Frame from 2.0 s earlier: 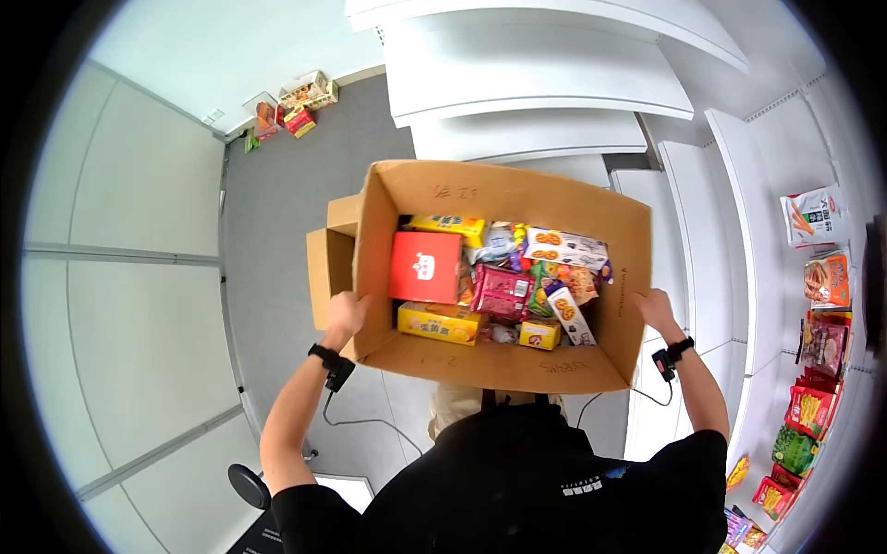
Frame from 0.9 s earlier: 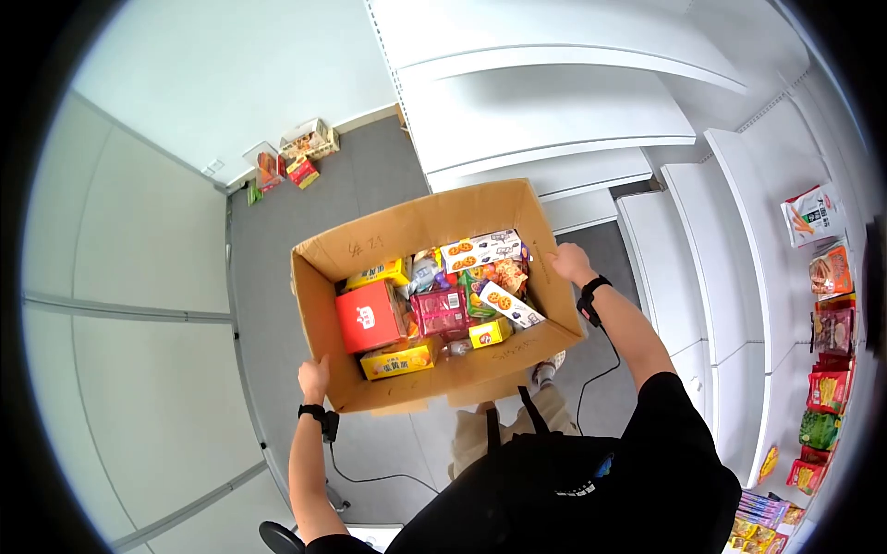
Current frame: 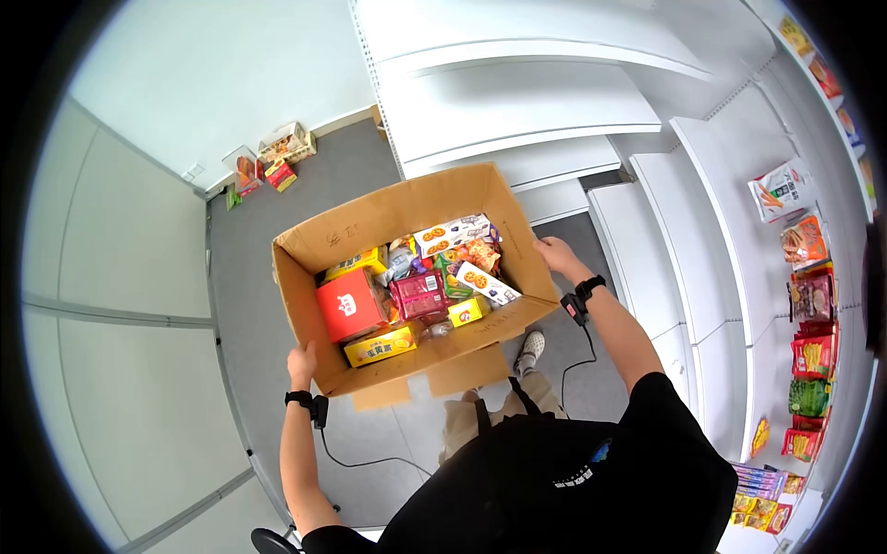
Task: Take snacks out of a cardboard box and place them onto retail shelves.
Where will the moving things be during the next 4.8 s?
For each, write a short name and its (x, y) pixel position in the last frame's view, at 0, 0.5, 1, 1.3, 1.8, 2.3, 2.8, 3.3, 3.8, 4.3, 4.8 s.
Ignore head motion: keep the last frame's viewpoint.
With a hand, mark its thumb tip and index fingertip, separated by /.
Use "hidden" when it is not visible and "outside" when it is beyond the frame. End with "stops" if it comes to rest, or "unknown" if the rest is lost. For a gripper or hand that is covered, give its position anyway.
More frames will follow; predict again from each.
long white and purple cookie box: (486, 284) (486, 284) (486, 284) (486, 284) (486, 284) (486, 284) (486, 284) (486, 284) (486, 284) (493, 281) (461, 272)
left hand: (314, 341)/(308, 350) (337, 348)/(319, 342) (504, 396)/(504, 386) (539, 404)/(539, 394) (503, 376)/(508, 372) (472, 322)/(476, 319) (471, 322)/(476, 325) (471, 319)/(476, 326) (480, 306)/(482, 326) (488, 262)/(483, 279) (439, 255)/(445, 272)
right hand: (535, 244)/(539, 250) (626, 288)/(611, 286) (706, 364)/(692, 356) (717, 374)/(705, 366) (706, 346)/(694, 339) (670, 291)/(657, 288) (575, 265)/(569, 263) (526, 264)/(529, 271) (527, 269)/(523, 276) (530, 265)/(531, 266) (530, 265)/(531, 265)

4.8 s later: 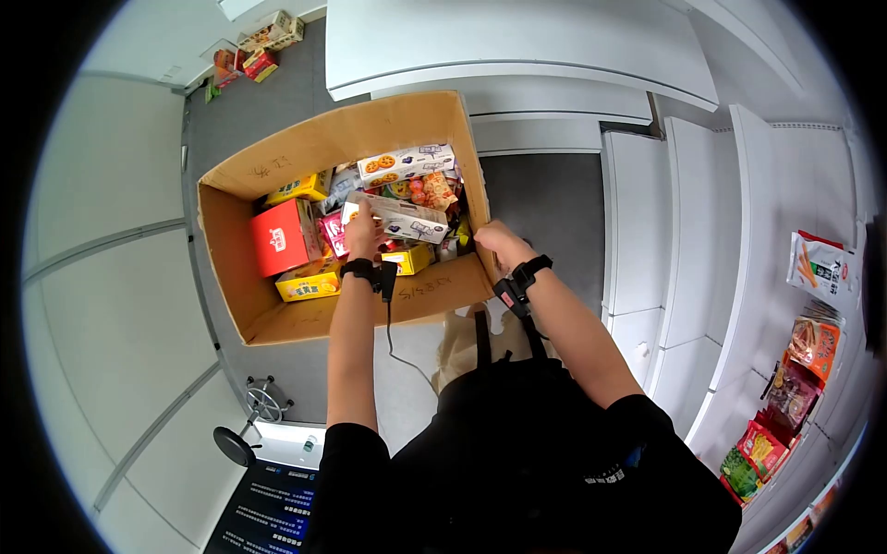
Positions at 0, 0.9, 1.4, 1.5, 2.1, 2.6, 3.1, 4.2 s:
long white and purple cookie box: (396, 219) (469, 230) (542, 216) (569, 214) (685, 187) (687, 167) (690, 152) (698, 149)
left hand: (367, 201)/(376, 218) (411, 211)/(428, 227) (509, 202)/(510, 216) (520, 203)/(519, 216) (483, 198)/(485, 209) (518, 203)/(518, 210) (553, 197)/(546, 203) (505, 235)/(510, 237)
right hand: (473, 235)/(479, 230) (532, 276)/(531, 246) (604, 288)/(607, 261) (626, 277)/(623, 254) (694, 210)/(685, 210) (704, 172)/(690, 170) (712, 163)/(701, 160) (662, 173)/(647, 167)

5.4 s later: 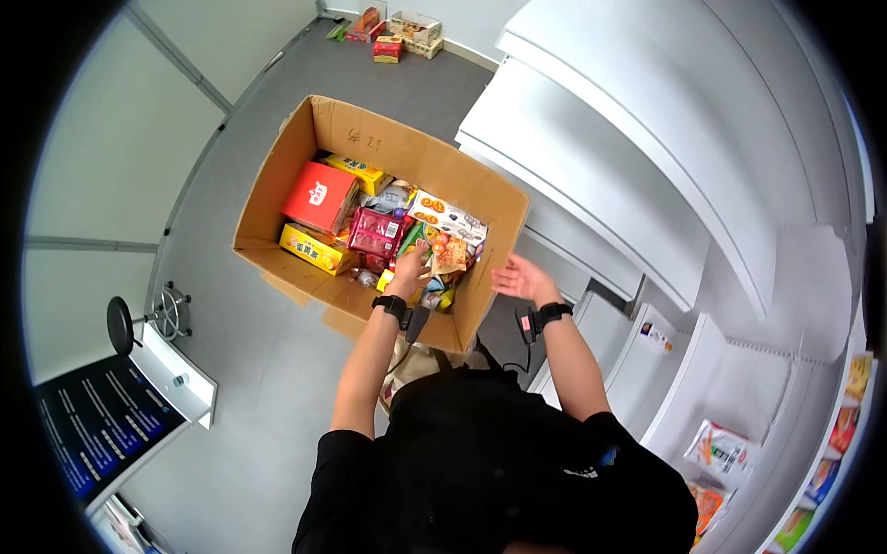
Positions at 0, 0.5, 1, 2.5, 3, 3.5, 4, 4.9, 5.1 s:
long white and purple cookie box: (448, 217) (448, 215) (447, 219) (499, 301) (531, 349) (560, 369) (621, 375) (650, 363) (653, 358)
left hand: (425, 249)/(423, 251) (429, 203)/(405, 210) (419, 202)/(408, 204) (441, 264)/(445, 272) (495, 289)/(491, 295) (539, 309)/(531, 309) (590, 323)/(576, 316) (614, 322)/(605, 324) (615, 321)/(606, 323)
right hand: (509, 252)/(505, 264) (509, 246)/(509, 261) (510, 246)/(509, 262) (543, 342)/(546, 316) (579, 384)/(554, 383) (588, 390)/(570, 387) (621, 390)/(609, 388) (647, 366)/(637, 362) (650, 363)/(640, 359)

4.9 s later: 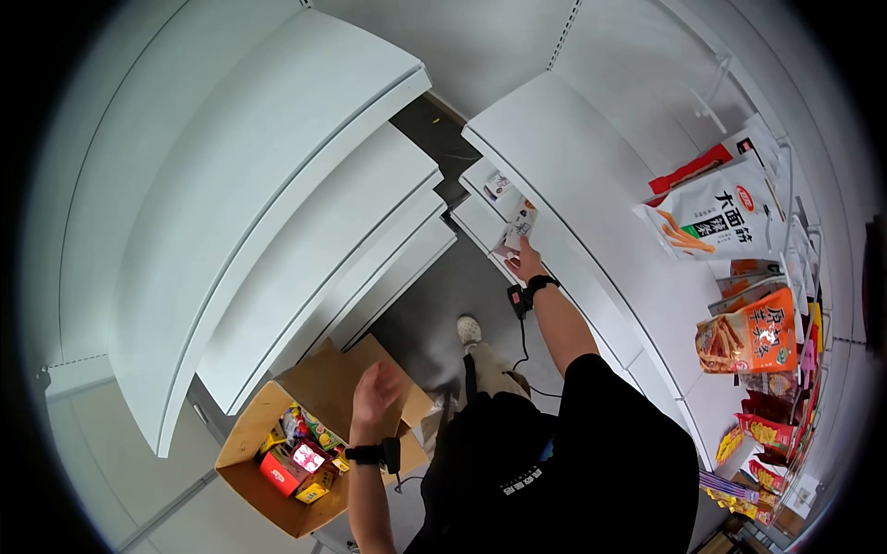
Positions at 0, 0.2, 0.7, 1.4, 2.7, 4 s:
long white and purple cookie box: (518, 230) (514, 223) (514, 211) (512, 206) stops
left hand: (373, 369)/(383, 364) (371, 369)/(381, 364) (374, 367)/(385, 362) (374, 365)/(384, 361) (376, 366)/(386, 362) (360, 400)/(370, 393)
right hand: (521, 235)/(514, 242) (520, 226)/(513, 234) (525, 207)/(514, 217) (523, 205)/(517, 210) (524, 200)/(511, 210) (502, 242)/(488, 249)

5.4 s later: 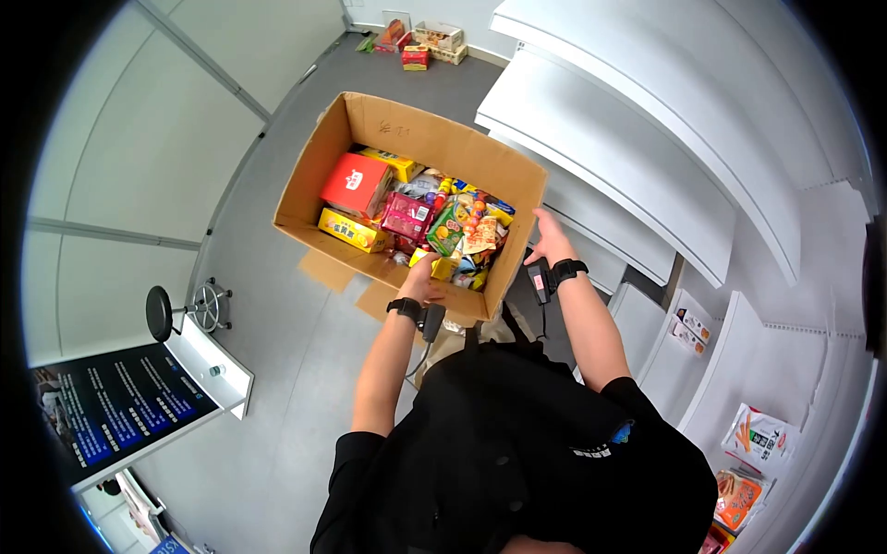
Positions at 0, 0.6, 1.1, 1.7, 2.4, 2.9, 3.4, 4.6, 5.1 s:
small yellow snack box: (434, 265) (437, 260) (438, 257) (448, 240) (541, 252) (617, 308) (650, 353) (670, 356) (674, 360)
left hand: (439, 253)/(426, 264) (450, 237)/(444, 245) (446, 237)/(442, 243) (440, 248)/(437, 236) (529, 279)/(528, 254) (604, 337)/(607, 310) (638, 365)/(636, 338) (609, 354)/(600, 335) (595, 351)/(585, 332)
right hand: (534, 208)/(538, 220) (507, 218)/(536, 225) (506, 215)/(533, 228) (517, 223)/(524, 228) (569, 268)/(550, 269) (614, 322)/(596, 320) (650, 362)/(636, 357) (658, 360)/(662, 358) (650, 363)/(644, 359)

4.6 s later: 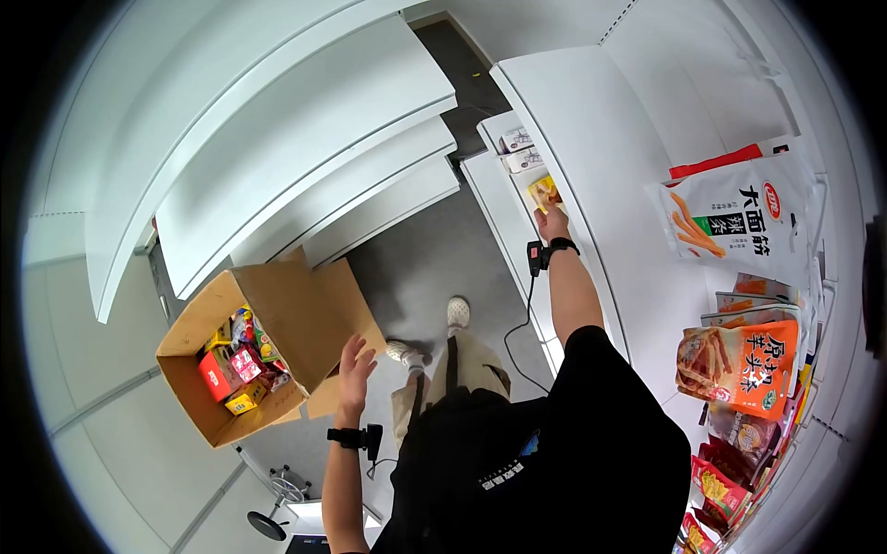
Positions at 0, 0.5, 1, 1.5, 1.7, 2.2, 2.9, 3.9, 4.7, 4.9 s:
left hand: (368, 353)/(358, 336) (355, 363)/(346, 348) (319, 389)/(315, 376) (273, 414)/(273, 403) (266, 419)/(268, 408) (261, 418)/(265, 406) (243, 398)/(256, 393) (239, 387)/(247, 391) (225, 393)/(235, 402) (224, 397)/(236, 408)
right hand: (538, 208)/(542, 200) (517, 234)/(514, 232) (467, 256)/(465, 255) (372, 288)/(376, 284) (325, 310)/(331, 305) (256, 333)/(271, 322) (230, 311)/(246, 300) (221, 326)/(242, 309) (231, 321)/(246, 310) (233, 319)/(246, 308)

